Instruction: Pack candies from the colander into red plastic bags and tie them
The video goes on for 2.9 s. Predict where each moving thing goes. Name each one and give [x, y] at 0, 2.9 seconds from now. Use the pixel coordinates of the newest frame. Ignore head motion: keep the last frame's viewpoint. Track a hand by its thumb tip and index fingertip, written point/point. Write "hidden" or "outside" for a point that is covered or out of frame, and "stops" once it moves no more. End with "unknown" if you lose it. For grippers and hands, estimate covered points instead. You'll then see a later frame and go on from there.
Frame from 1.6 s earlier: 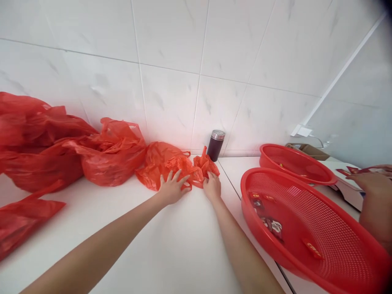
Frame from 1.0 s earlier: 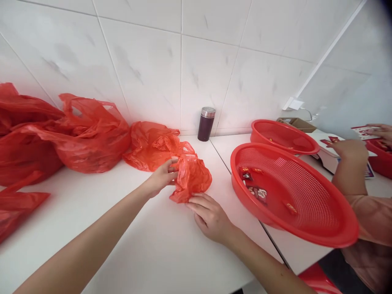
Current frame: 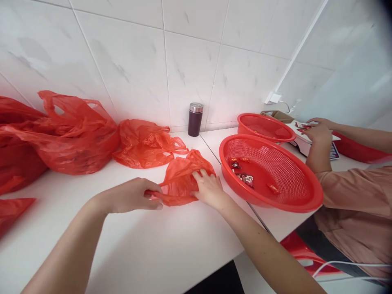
red plastic bag: [185, 180] [193, 213]
bunch of wrapped candies: [243, 175] [203, 201]
right hand: [191, 194]/[192, 175] [208, 195]/[209, 200]

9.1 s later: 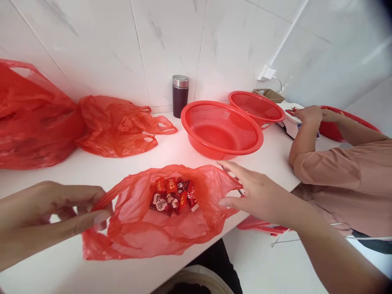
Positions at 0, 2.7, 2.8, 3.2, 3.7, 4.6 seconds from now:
red plastic bag: [162, 212] [117, 169] [116, 169] [111, 167] [91, 162] [100, 167]

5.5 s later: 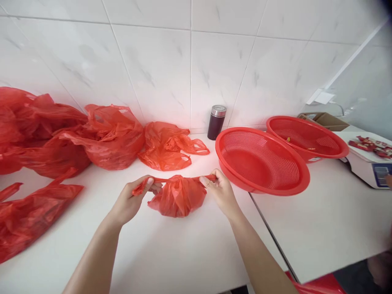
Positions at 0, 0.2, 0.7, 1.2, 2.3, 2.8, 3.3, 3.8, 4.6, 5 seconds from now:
red plastic bag: [178, 196] [174, 196] [182, 203] [185, 209] [184, 208] [181, 204] [169, 210] [169, 211] [46, 232] [60, 212]
left hand: [154, 180]/[160, 188] [148, 177]/[155, 186] [169, 190]/[172, 189] [165, 196]/[170, 193] [174, 204]/[178, 200] [171, 199]/[172, 187] [135, 177]/[139, 187] [151, 182]/[143, 175] [42, 199]/[42, 190] [149, 198]/[153, 183]
right hand: [200, 178]/[212, 184] [193, 185]/[206, 182] [195, 188]/[199, 188] [207, 200]/[207, 204] [197, 203]/[199, 203] [193, 203]/[195, 202] [196, 192]/[188, 190] [199, 177]/[197, 172] [187, 184]/[187, 184] [187, 166]/[185, 159]

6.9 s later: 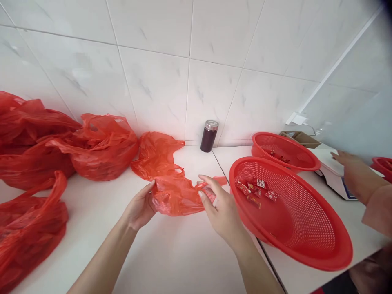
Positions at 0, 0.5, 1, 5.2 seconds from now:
red plastic bag: [181, 196] [172, 203] [176, 209] hidden
handful of wrapped candies: [248, 191] [248, 191] [248, 191] [218, 216]
left hand: [156, 182]/[161, 181] [154, 189]/[151, 182] [147, 203]/[153, 196] unknown
right hand: [201, 195]/[198, 176] [208, 186]/[208, 189] [197, 207]/[196, 208] [213, 209]/[212, 212]

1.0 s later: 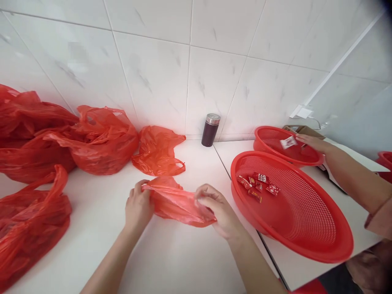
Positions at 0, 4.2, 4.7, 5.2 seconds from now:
handful of wrapped candies: [250, 185] [218, 208] [212, 212] [215, 209]
right hand: [199, 200]/[197, 201] [214, 203]/[213, 206] [208, 207]/[208, 212] [214, 199]/[210, 204]

